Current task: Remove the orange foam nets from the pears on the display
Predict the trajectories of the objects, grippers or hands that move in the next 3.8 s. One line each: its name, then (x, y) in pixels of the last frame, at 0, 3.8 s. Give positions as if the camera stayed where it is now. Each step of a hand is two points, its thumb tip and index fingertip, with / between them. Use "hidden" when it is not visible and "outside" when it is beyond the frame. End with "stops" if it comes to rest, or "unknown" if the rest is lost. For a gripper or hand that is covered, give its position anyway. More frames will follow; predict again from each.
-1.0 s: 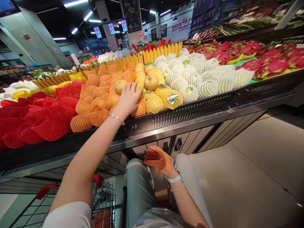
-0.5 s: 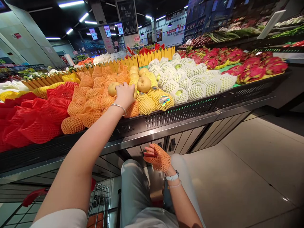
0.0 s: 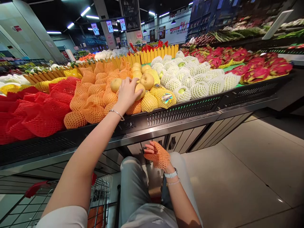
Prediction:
yellow-brown pear: (139, 91) (131, 178)
orange foam net: (159, 155) (140, 169)
left hand: (141, 90)/(139, 82) (126, 161)/(128, 158)
right hand: (155, 148)/(149, 142) (135, 179)/(129, 166)

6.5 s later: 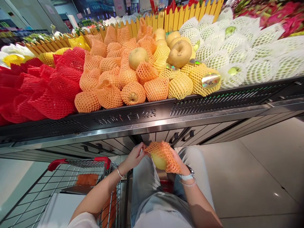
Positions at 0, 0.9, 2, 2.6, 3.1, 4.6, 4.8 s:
yellow-brown pear: hidden (160, 150) (156, 150) (154, 151) (153, 150) (159, 150) (157, 152)
orange foam net: (164, 155) (158, 149) (154, 149) (153, 151) (152, 150) (159, 152) (155, 152)
left hand: (147, 149)/(145, 152) (152, 155)/(156, 158) (143, 143)/(151, 144) (147, 152)/(151, 147) (147, 147)/(152, 147) (140, 150)/(143, 136) (150, 163)/(148, 138)

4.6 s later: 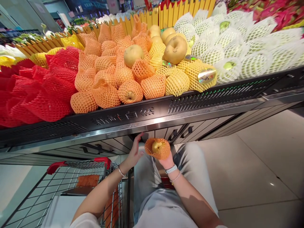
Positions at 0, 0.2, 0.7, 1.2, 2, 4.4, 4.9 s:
yellow-brown pear: (159, 148) (156, 150) (151, 153) (155, 152) (158, 150) hidden (109, 1)
orange foam net: (158, 149) (155, 150) (150, 153) (154, 152) (156, 149) hidden (112, 15)
left hand: (140, 149)/(142, 135) (149, 161)/(147, 137) (144, 145)/(145, 140) (157, 162)/(149, 140) (139, 145)/(155, 143) unknown
right hand: (163, 143)/(158, 140) (160, 144)/(155, 141) (157, 147)/(153, 148) (161, 143)/(154, 144) (171, 144)/(165, 138) outside outside

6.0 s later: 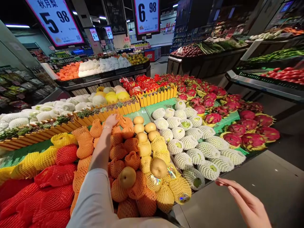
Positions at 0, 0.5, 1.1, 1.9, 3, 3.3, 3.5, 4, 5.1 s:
yellow-brown pear: (138, 120) (138, 120) (139, 122) (113, 194) (117, 210) stops
yellow-brown pear: (139, 129) (139, 129) (139, 129) (139, 129) (139, 130) (141, 125) (125, 125) outside (93, 223)
left hand: (119, 120)/(118, 116) (120, 132)/(118, 122) outside/(86, 226) outside/(83, 215) (117, 225)/(98, 218) outside outside outside outside
right hand: (227, 186)/(218, 181) (191, 185)/(185, 179) (138, 127)/(139, 118) (114, 198)/(105, 200) (137, 136)/(138, 127) (136, 130)/(140, 122) (122, 132)/(125, 120) outside (143, 143)/(137, 137)

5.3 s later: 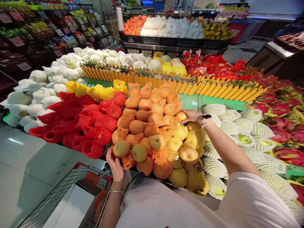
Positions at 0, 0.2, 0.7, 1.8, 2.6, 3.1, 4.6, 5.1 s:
yellow-brown pear: (181, 117) (183, 113) (142, 131) (143, 139) stops
orange foam net: hidden hidden hidden hidden outside hidden (134, 203) (138, 202)
left hand: (116, 158)/(109, 150) (116, 158)/(109, 150) (118, 156)/(111, 148) (115, 193)/(111, 184) unknown
right hand: (182, 121)/(179, 113) (183, 118)/(183, 109) (142, 139)/(140, 127) (162, 202)/(161, 182) (141, 227)/(140, 217) (150, 219)/(149, 209) (145, 206)/(143, 203) (148, 204)/(148, 206)

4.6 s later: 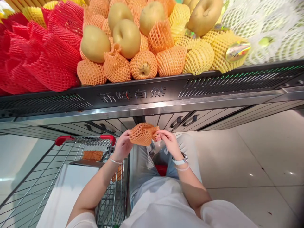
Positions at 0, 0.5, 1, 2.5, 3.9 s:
orange foam net: (143, 134) (149, 134) (153, 138) (161, 150) (167, 147)
left hand: (132, 136)/(131, 135) (146, 143)/(139, 133) (149, 150)/(146, 132) (156, 155)/(156, 138) (160, 155)/(159, 149)
right hand: (160, 134)/(157, 133) (164, 132)/(165, 134) (166, 135)/(163, 138) (162, 142)/(157, 152) (169, 134)/(160, 120)

